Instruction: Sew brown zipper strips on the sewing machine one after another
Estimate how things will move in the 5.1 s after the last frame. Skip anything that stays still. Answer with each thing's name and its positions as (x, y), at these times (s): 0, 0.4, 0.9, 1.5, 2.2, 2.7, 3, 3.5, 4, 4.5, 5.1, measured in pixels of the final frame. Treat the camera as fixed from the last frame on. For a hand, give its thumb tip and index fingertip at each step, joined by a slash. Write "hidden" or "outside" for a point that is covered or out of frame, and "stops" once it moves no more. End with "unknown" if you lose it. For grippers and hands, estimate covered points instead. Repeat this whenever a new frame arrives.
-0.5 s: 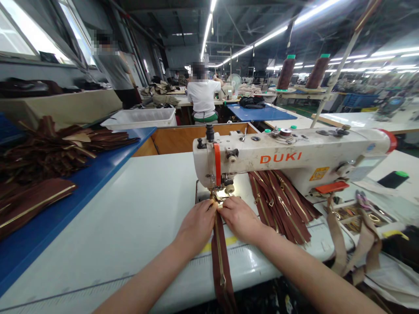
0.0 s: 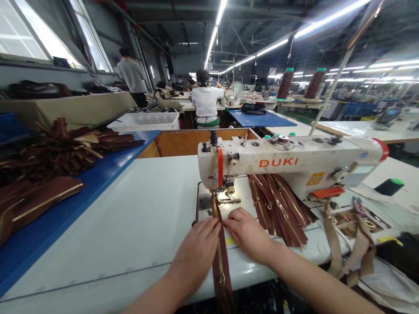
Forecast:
brown zipper strip: (221, 257) (225, 260) (227, 260) (226, 263) (223, 261) (223, 262) (223, 261) (223, 260) (221, 254) (218, 241) (217, 234)
left hand: (216, 239)/(222, 226) (225, 271)/(232, 252) (227, 261)/(233, 249) (225, 260)/(234, 256) (218, 240)/(224, 235) (217, 239)/(224, 234) (218, 239)/(224, 235) (217, 242)/(224, 235) (216, 234)/(223, 228) (215, 221)/(219, 210) (214, 219)/(218, 210)
right hand: (227, 227)/(223, 228) (230, 242)/(225, 247) (228, 242)/(223, 244) (227, 250)/(222, 244) (231, 246)/(226, 240) (229, 244)/(227, 245) (228, 243)/(224, 240) (228, 246)/(225, 243) (226, 239)/(225, 238) (222, 214)/(221, 213) (223, 210)/(222, 211)

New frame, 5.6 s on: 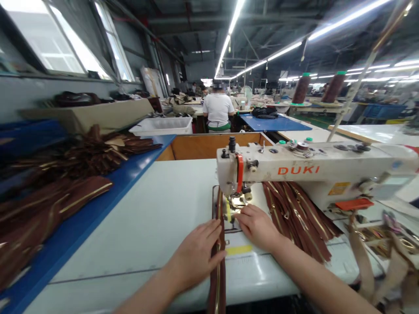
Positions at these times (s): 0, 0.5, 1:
brown zipper strip: (219, 247) (115, 210) (134, 208)
left hand: (226, 253)/(226, 227) (115, 215)/(129, 209) (138, 220)/(148, 216)
right hand: (241, 218)/(236, 218) (264, 215)/(255, 210) (288, 191)/(285, 196)

